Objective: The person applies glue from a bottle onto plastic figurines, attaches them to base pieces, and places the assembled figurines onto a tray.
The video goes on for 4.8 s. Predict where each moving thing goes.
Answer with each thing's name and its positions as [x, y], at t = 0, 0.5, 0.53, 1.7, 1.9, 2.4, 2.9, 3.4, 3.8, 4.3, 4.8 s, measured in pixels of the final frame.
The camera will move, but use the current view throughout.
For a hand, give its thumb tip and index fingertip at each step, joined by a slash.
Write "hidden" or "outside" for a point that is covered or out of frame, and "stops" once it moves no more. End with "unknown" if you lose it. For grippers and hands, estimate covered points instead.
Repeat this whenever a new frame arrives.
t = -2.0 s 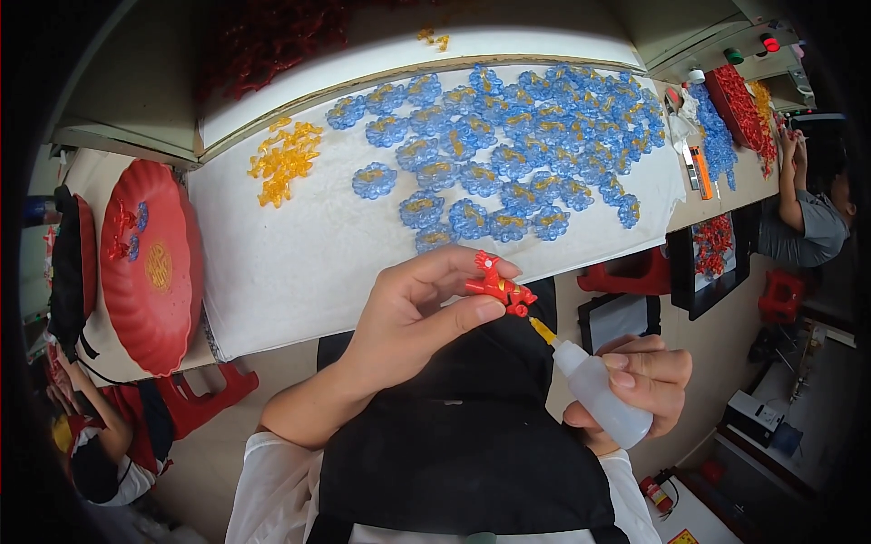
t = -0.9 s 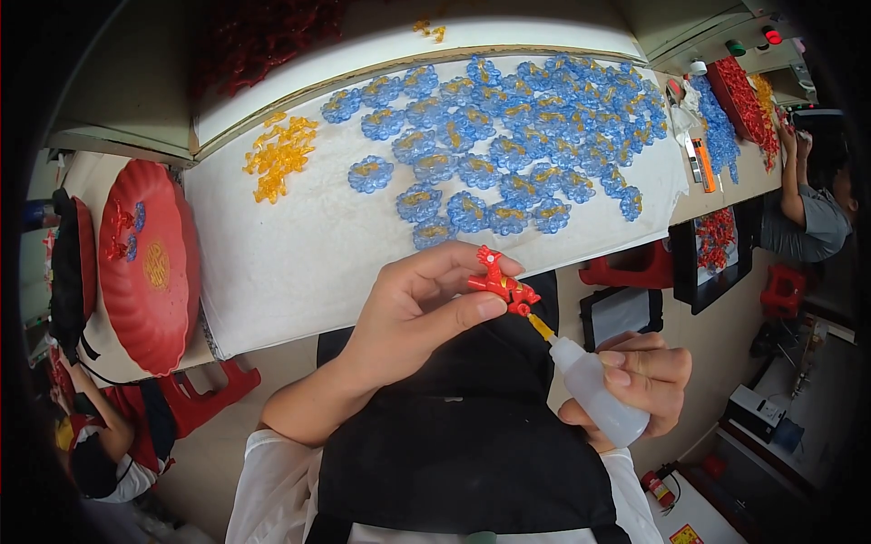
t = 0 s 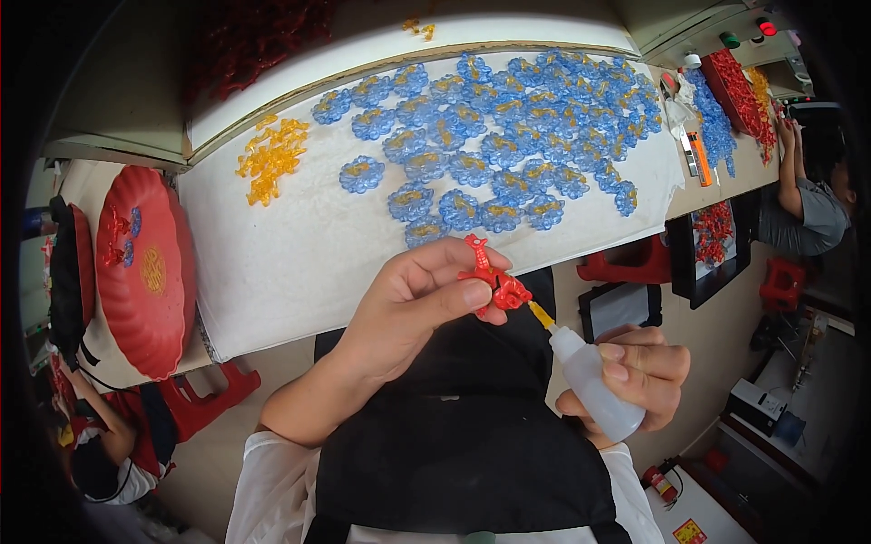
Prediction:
glue bottle with yellow nozzle: [595, 382] [707, 329] [712, 325] [668, 184] [662, 219] [640, 321] [600, 333] [590, 343] [582, 359] [572, 373] [572, 385]
red horse figurine: [495, 282] [481, 261] [481, 260] [461, 256] [471, 258] [494, 275] [499, 292] [495, 293] [501, 292] [506, 301] [509, 313]
blue plastic base: hidden hidden hidden [651, 158] [650, 189] [596, 293] [544, 317] [538, 321] [535, 328] [532, 338] [531, 351]
left hand: [481, 289]/[500, 265] [456, 258]/[482, 244] [456, 257]/[481, 243] [450, 260]/[465, 239] [456, 262]/[474, 244] [478, 277]/[497, 257] [480, 298]/[497, 280] [485, 305]/[495, 287] [493, 303]/[503, 292] [499, 309]/[508, 302] [503, 320]/[513, 313]
right hand: [534, 394]/[604, 372] [702, 357]/[716, 315] [708, 351]/[720, 311] [660, 183]/[664, 159] [657, 220]/[660, 190] [603, 294]/[622, 275] [537, 321]/[548, 300] [537, 322]/[541, 302] [544, 330]/[538, 310] [550, 342]/[535, 319] [556, 355]/[539, 333]

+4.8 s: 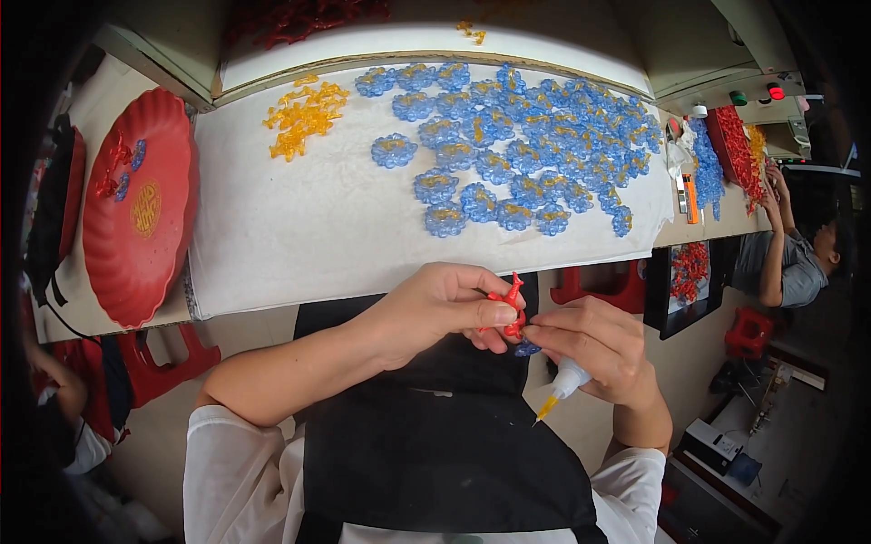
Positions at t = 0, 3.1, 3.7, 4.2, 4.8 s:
glue bottle with yellow nozzle: [569, 378] [630, 323] [609, 312] [626, 300] [678, 339]
red horse figurine: [510, 307] [126, 143] stops
blue plastic base: [527, 347] [143, 143] stops
red horse figurine: hidden hidden hidden outside [504, 243]
left hand: [510, 310]/[516, 307] [131, 153]/[125, 124] outside outside [494, 244]/[510, 229]
right hand: [554, 350]/[544, 325] [597, 288]/[614, 271] [590, 320]/[628, 287] [614, 308]/[632, 271] [676, 366]/[689, 324]

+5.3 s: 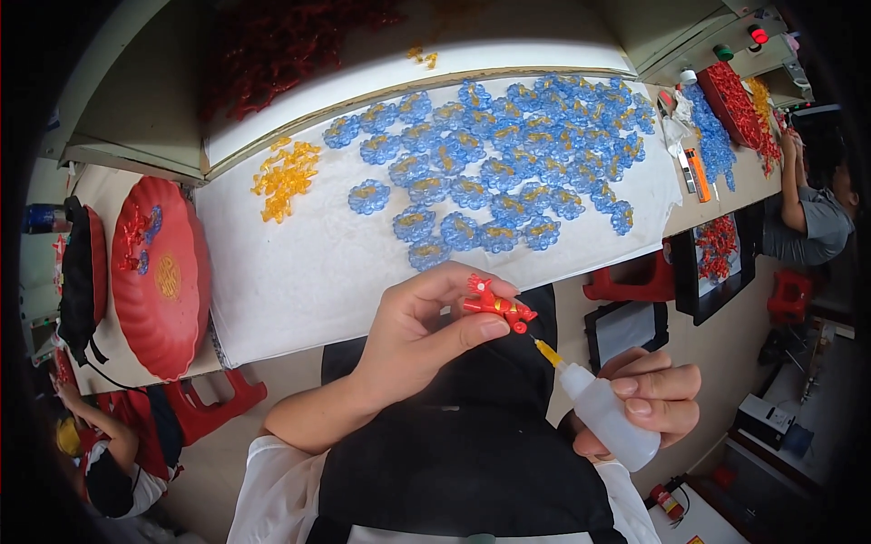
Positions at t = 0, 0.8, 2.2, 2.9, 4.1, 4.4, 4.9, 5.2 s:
glue bottle with yellow nozzle: [607, 415] [593, 407] [595, 398] [689, 229] [682, 219] [633, 338] [601, 373] [595, 378]
red horse figurine: [498, 306] hidden [502, 306] [468, 278] [471, 292] [485, 301] [489, 328] [492, 327]
blue plastic base: hidden hidden hidden hidden [659, 194] [579, 324] [532, 359] [530, 356]
right hand: [553, 460]/[629, 406] [536, 433]/[617, 402] [536, 422]/[617, 396] [670, 233]/[690, 205] [651, 204]/[660, 189] [573, 335]/[591, 304] [537, 356]/[542, 336] [536, 356]/[540, 339]

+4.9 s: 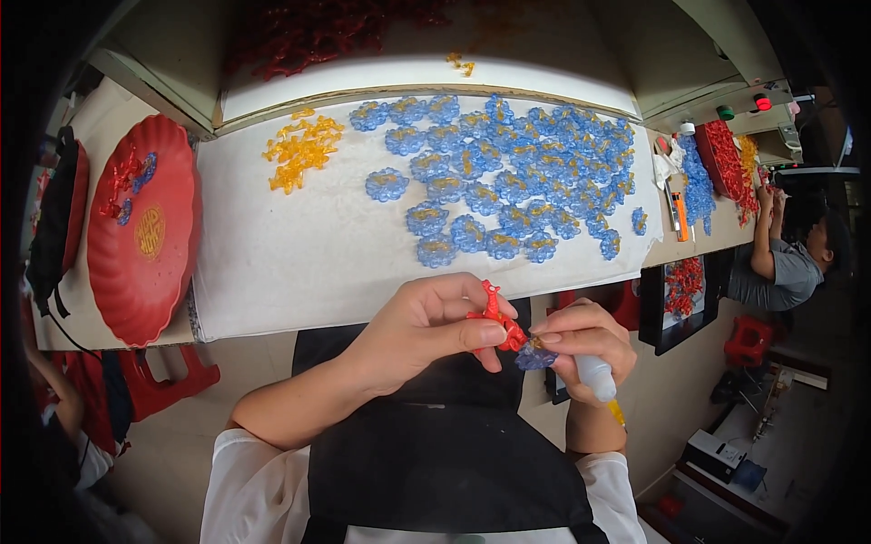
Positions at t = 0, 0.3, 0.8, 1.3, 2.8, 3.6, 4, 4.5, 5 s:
glue bottle with yellow nozzle: [596, 374] [590, 378] [590, 377] [581, 384] [588, 360] [588, 350] [597, 335] [612, 338] [659, 356]
red horse figurine: [501, 324] [501, 325] [503, 321] [502, 318] [427, 271] [141, 156] [122, 176] stops
blue plastic base: [536, 356] [532, 355] [530, 355] [521, 357] [459, 292] [181, 201] [135, 185] stops
red horse figurine: hidden hidden hidden hidden hidden hidden hidden [428, 3] [498, 278]
left hand: [495, 328]/[503, 322] [499, 332]/[508, 316] [502, 325]/[508, 322] [508, 320]/[509, 319] [432, 299]/[441, 258] [145, 169]/[141, 139] [357, 52]/[359, 28] [437, 9]/outside [498, 285]/[505, 263]
right hand: [538, 356]/[545, 337] [535, 356]/[543, 339] [536, 357]/[540, 335] [538, 362]/[534, 341] [553, 318]/[555, 308] [553, 320]/[560, 304] [570, 333]/[619, 286] [592, 342]/[611, 315] [652, 379]/[675, 339]

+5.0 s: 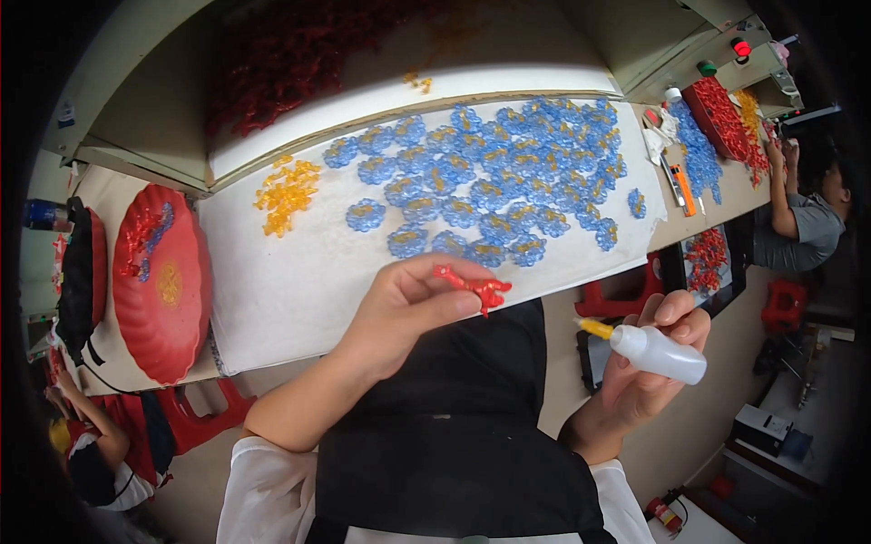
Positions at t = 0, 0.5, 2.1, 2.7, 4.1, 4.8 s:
glue bottle with yellow nozzle: [656, 352] [603, 412] [581, 409] [593, 404] [644, 247] [600, 357]
red horse figurine: [476, 288] [493, 319] [497, 323] [499, 321] [464, 304] [485, 334]
blue plastic base: [637, 203] [637, 203] [637, 203] [637, 203] [635, 215] [527, 362]
left hand: [475, 296]/[484, 272] [493, 336]/[506, 306] [496, 339]/[512, 313] [492, 328]/[515, 307] [450, 302]/[472, 283] [478, 342]/[500, 320]
right hand: [646, 379]/[676, 331] [550, 449]/[623, 407] [529, 455]/[593, 401] [538, 437]/[612, 402] [640, 244]/[640, 216] [544, 362]/[546, 345]

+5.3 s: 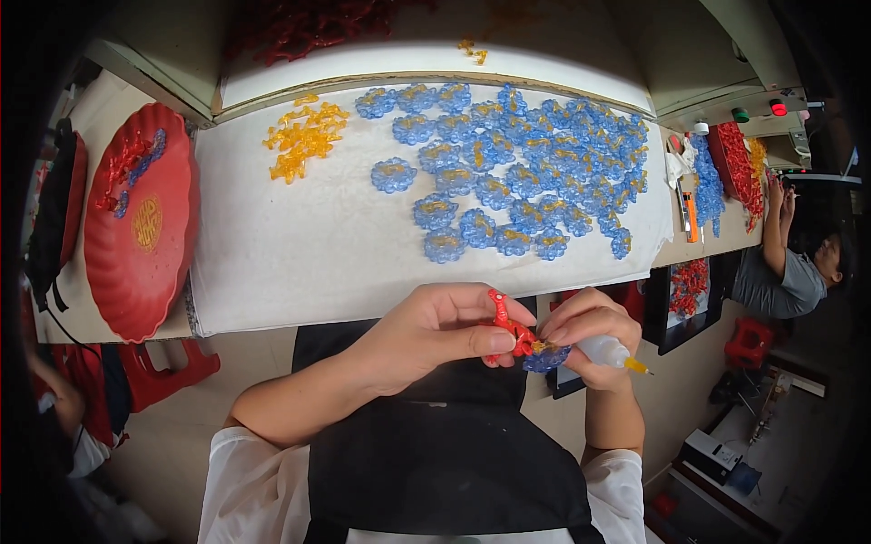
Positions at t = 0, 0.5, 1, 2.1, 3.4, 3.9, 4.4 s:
glue bottle with yellow nozzle: [604, 351] [604, 363] [599, 374] [547, 355] [590, 321] [593, 319] [597, 332]
red horse figurine: [512, 330] [518, 340] [515, 350] [482, 296] [92, 229] [103, 211] [87, 221]
blue plastic base: [546, 358] [546, 365] [539, 382] [500, 333] [111, 216] [120, 204] [102, 219]
left hand: [508, 337]/[526, 319] [517, 342]/[531, 330] [520, 352]/[531, 350] [484, 327]/[499, 302] [119, 234]/[109, 208] [116, 219]/[97, 193] [343, 48]/[358, 10]
right hand: [542, 359]/[552, 336] [546, 372]/[547, 349] [550, 386]/[540, 371] [516, 332]/[508, 317] [548, 302]/[568, 267] [553, 305]/[572, 267] [554, 321]/[582, 280]

